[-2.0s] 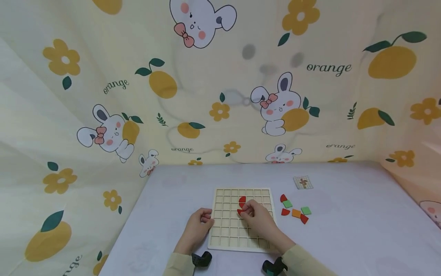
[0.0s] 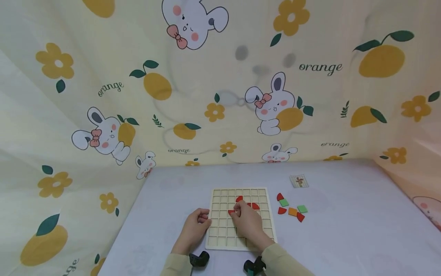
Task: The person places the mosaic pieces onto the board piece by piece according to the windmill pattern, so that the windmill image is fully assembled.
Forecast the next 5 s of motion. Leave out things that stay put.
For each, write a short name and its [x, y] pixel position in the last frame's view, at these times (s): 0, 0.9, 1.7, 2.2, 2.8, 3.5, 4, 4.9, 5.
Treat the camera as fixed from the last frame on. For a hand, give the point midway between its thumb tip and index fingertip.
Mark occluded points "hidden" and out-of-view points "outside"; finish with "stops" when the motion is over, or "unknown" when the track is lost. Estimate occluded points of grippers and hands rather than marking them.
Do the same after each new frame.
red quarter-circle mosaic piece: [282, 210] hidden [281, 209] [281, 208] [281, 211] [281, 210] [269, 209] [240, 210] [240, 210]
right hand: [236, 212] [269, 202] [283, 210] [282, 211] [281, 212] [280, 213] [271, 207] [242, 212] [242, 213]

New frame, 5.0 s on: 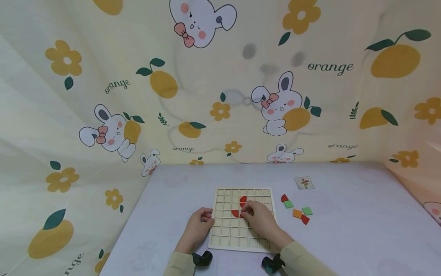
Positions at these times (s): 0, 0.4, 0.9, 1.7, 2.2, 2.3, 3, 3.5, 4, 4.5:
right hand: [246, 213] [245, 214] [244, 213] [246, 212] [274, 206] [279, 206] [303, 208] [309, 217] stops

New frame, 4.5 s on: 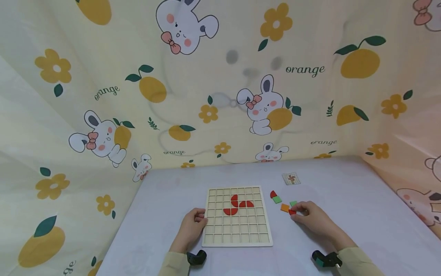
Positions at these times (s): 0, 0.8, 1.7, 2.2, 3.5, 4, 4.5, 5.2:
red quarter-circle mosaic piece: [292, 212] [291, 213] [271, 207] [255, 210] [241, 206] [241, 207] [241, 209] [241, 211]
right hand: [294, 213] [294, 214] [274, 206] [258, 209] [244, 208] [243, 210] [243, 212] [245, 214]

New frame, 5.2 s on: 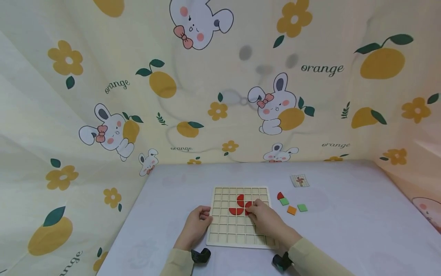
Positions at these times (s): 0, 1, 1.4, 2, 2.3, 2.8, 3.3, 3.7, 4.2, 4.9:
red quarter-circle mosaic piece: [280, 195] [280, 195] [280, 196] [279, 196] [280, 198] [279, 197] [278, 194] [277, 194] [259, 210] [249, 220]
right hand: [251, 214] [255, 210] [269, 198] [283, 193] [283, 195] [282, 195] [282, 197] [281, 196] [266, 208] [252, 219]

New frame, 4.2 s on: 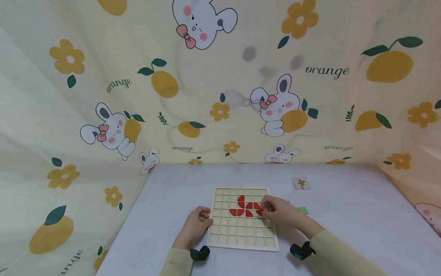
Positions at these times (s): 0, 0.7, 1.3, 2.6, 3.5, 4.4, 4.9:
red quarter-circle mosaic piece: [260, 212] [250, 222] stops
right hand: [266, 211] [252, 220] [251, 220] [255, 218] [304, 204] [307, 210] [306, 211]

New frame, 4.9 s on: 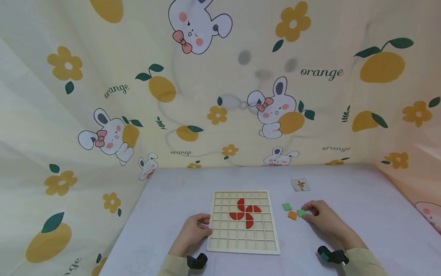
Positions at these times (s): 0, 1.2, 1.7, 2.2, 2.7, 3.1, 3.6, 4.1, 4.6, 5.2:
green square mosaic piece: [301, 212] [303, 207] [285, 211] [267, 211] [246, 218] [242, 224] stops
right hand: [306, 213] [309, 205] [292, 207] [274, 208] [252, 215] [248, 221] [247, 225] [247, 224] [247, 224] [272, 212]

